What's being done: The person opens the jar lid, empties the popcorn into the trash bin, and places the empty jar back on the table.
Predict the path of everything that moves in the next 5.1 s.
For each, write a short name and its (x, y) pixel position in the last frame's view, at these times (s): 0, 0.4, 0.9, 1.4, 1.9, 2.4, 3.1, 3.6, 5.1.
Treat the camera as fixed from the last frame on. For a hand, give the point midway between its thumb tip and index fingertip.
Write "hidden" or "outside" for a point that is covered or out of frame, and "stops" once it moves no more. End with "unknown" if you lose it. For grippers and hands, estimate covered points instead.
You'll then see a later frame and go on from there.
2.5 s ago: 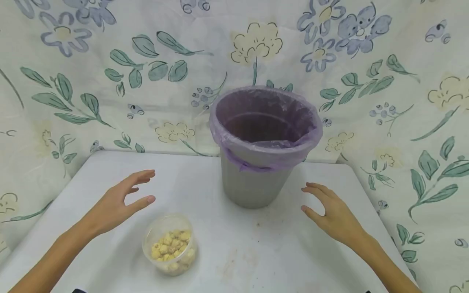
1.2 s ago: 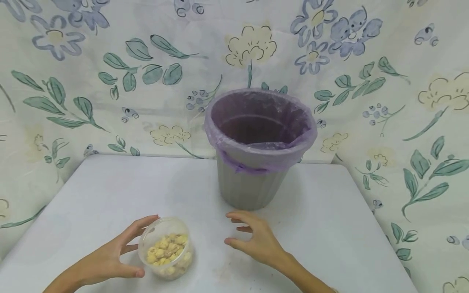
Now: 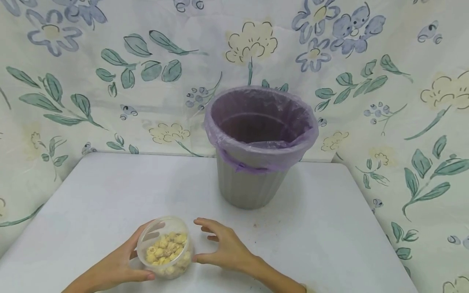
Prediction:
clear plastic jar: (166, 249) (166, 248) (172, 244) (184, 239) (196, 234) (212, 228) (232, 217) (243, 211) (242, 219)
clear round plastic lid: (163, 240) (163, 240) (170, 236) (182, 230) (195, 226) (213, 220) (234, 208) (245, 200) (246, 203)
yellow popcorn: (168, 251) (168, 251) (173, 246) (184, 243) (196, 235) (212, 231) (232, 220) (243, 214) (241, 225)
left hand: (149, 242) (149, 241) (157, 236) (169, 232) (182, 227) (197, 221) (218, 210) (225, 201) (231, 198)
right hand: (182, 237) (175, 240) (177, 237) (186, 233) (196, 228) (206, 224) (222, 212) (233, 204) (232, 210)

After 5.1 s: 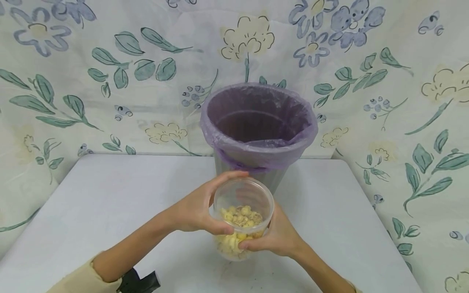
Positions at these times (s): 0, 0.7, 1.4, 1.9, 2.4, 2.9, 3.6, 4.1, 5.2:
clear plastic jar: (240, 221) (242, 221) (239, 237) (242, 219) (240, 234) (239, 234) (243, 213) (240, 227) (241, 220)
clear round plastic lid: (244, 204) (245, 206) (241, 221) (244, 208) (244, 220) (243, 221) (246, 202) (244, 213) (245, 207)
yellow popcorn: (240, 227) (241, 226) (239, 242) (242, 221) (239, 240) (238, 240) (242, 216) (239, 232) (240, 226)
left hand: (229, 199) (232, 202) (231, 216) (231, 206) (227, 208) (228, 213) (230, 199) (228, 203) (225, 198)
right hand: (230, 211) (230, 212) (229, 229) (232, 214) (229, 226) (229, 228) (231, 208) (230, 221) (230, 216)

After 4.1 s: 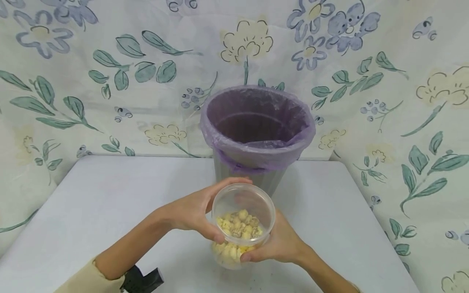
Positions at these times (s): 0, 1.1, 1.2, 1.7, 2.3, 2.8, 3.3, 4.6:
clear plastic jar: (240, 226) (241, 219) (239, 223) (242, 220) (245, 210) (244, 220) (245, 218) (246, 216)
clear round plastic lid: (243, 212) (244, 207) (243, 211) (246, 207) (248, 199) (248, 208) (249, 205) (250, 203)
yellow popcorn: (238, 232) (239, 226) (238, 230) (240, 225) (245, 213) (242, 228) (244, 223) (246, 223)
right hand: (229, 221) (230, 216) (228, 219) (230, 214) (234, 207) (233, 215) (233, 213) (235, 211)

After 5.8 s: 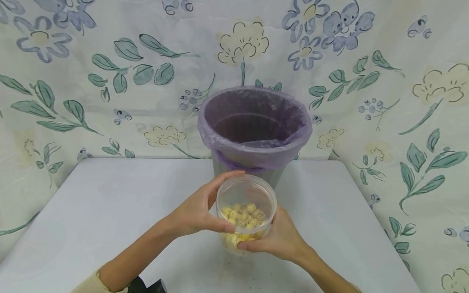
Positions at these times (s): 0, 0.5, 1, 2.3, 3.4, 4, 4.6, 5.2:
clear plastic jar: (245, 216) (249, 218) (261, 214) (293, 205) (319, 188) (335, 175) (344, 157) (348, 134)
clear round plastic lid: (246, 203) (237, 194) (206, 186) (165, 225) stops
yellow popcorn: (244, 222) (248, 222) (259, 221) (289, 213) (312, 196) (328, 184) (339, 167) (343, 145)
left hand: (229, 197) (221, 190) (191, 183) (153, 221) (157, 180) (179, 150) (198, 124) (212, 109)
right hand: (232, 213) (235, 212) (249, 210) (280, 202) (306, 186) (320, 172) (331, 153) (334, 129)

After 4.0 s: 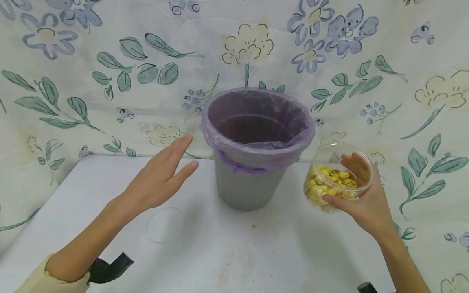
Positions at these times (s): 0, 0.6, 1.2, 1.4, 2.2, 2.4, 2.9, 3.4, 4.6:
clear plastic jar: (337, 177) (347, 160) (351, 137) (352, 129) (340, 92) (332, 89) (320, 92) (316, 94) (315, 95)
yellow popcorn: (331, 186) (341, 170) (346, 148) (347, 140) (341, 101) (335, 98) (321, 101) (314, 105) (307, 107)
left hand: (183, 150) (202, 124) (216, 109) stops
right hand: (323, 174) (334, 156) (337, 132) (337, 125) (326, 95) (320, 92) (306, 95) (303, 97) (300, 98)

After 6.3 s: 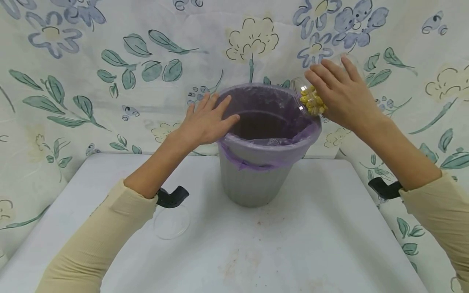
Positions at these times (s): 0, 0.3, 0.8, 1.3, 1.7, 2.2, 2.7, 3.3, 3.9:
clear plastic jar: (322, 88) (322, 88) (321, 88) (320, 88) (318, 87) (320, 87) (347, 109) (350, 148) (338, 187)
yellow popcorn: (313, 101) (312, 101) (300, 110) (304, 113) hidden hidden hidden hidden hidden
right hand: (303, 93) (302, 91) (300, 91) (299, 92) (297, 93) (307, 89) (336, 98) (340, 139) (330, 180)

